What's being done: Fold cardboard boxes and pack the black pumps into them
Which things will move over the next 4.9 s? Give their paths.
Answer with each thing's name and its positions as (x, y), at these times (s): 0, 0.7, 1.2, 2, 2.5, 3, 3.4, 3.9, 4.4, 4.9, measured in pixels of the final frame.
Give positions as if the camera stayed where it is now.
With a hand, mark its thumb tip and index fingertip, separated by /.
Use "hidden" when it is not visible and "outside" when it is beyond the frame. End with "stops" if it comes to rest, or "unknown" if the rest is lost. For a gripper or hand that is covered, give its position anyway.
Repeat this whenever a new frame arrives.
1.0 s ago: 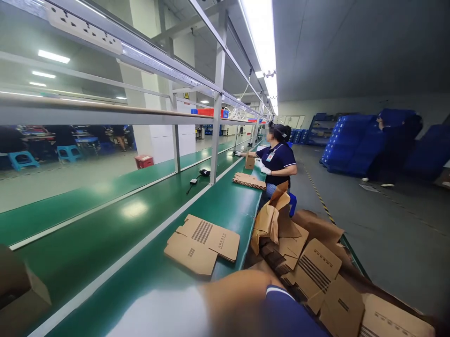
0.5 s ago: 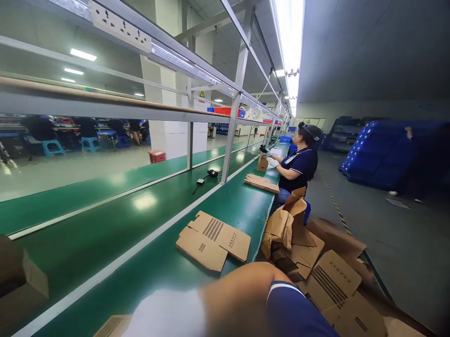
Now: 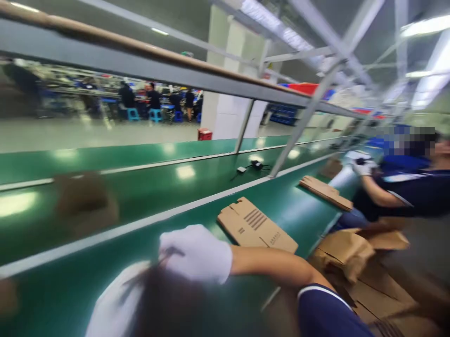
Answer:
brown cardboard box: (165, 304) (166, 268) (115, 248) (110, 250) (108, 247) (106, 252) stops
black pump with cable: (257, 165) (257, 165) (257, 165) (234, 168) (222, 179) (200, 196) (168, 286) outside (62, 330) outside
right hand: (165, 260)/(164, 256) (170, 234)/(162, 240) (194, 195)/(193, 192) (231, 178)/(235, 175) unknown

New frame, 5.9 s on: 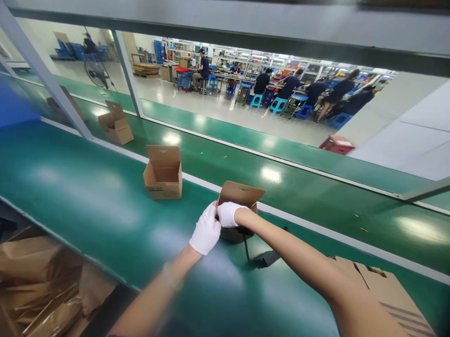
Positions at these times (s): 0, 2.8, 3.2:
left hand: (214, 221)/(217, 202) (230, 250)/(238, 242) (231, 251)/(238, 241)

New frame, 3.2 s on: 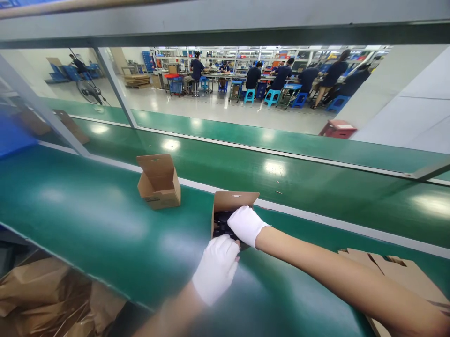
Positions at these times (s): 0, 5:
brown cardboard box: (233, 218) (176, 162)
brown cardboard box: (397, 281) (292, 300)
left hand: (233, 256)/(240, 245) (259, 233)/(247, 227)

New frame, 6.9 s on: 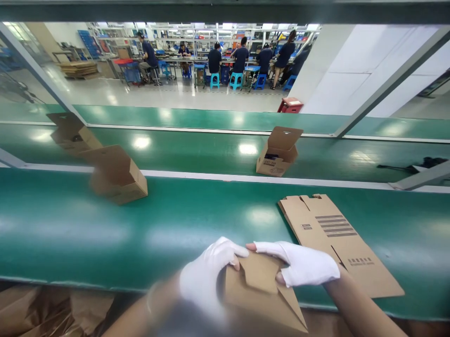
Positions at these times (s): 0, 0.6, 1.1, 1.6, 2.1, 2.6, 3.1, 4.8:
brown cardboard box: (262, 292) (258, 281) (220, 227) (222, 242) (220, 249) (198, 207) (214, 230) hidden
left hand: (239, 325)/(239, 272) (234, 310)/(241, 254) (190, 195)/(198, 193) (210, 231)/(219, 228) (207, 225)/(216, 226) (185, 190)/(190, 186) (204, 207)/(211, 208) unknown
right hand: (277, 280)/(248, 246) (255, 262)/(242, 237) (247, 261)/(232, 257) (240, 232)/(233, 233) (226, 223)/(232, 229) (274, 160)/(271, 158) (225, 208)/(224, 210) unknown

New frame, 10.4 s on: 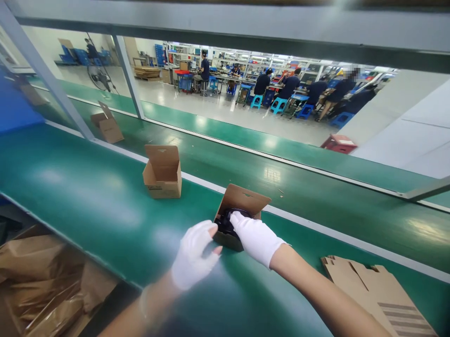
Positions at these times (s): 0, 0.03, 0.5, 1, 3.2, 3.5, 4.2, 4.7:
brown cardboard box: (238, 215) (237, 215) (242, 213) (265, 171) (227, 166) stops
black pump with cable: (229, 223) (229, 222) (240, 215) (267, 173) hidden hidden (222, 160) (222, 160)
brown cardboard box: (380, 301) (380, 301) (380, 301) (405, 335) hidden outside outside outside
left hand: (218, 245)/(218, 226) (215, 243)/(214, 221) (228, 239)/(227, 204) (255, 187)/(247, 178) unknown
right hand: (244, 230)/(235, 223) (245, 232)/(234, 224) (249, 235)/(241, 232) (396, 275)/(395, 276) unknown

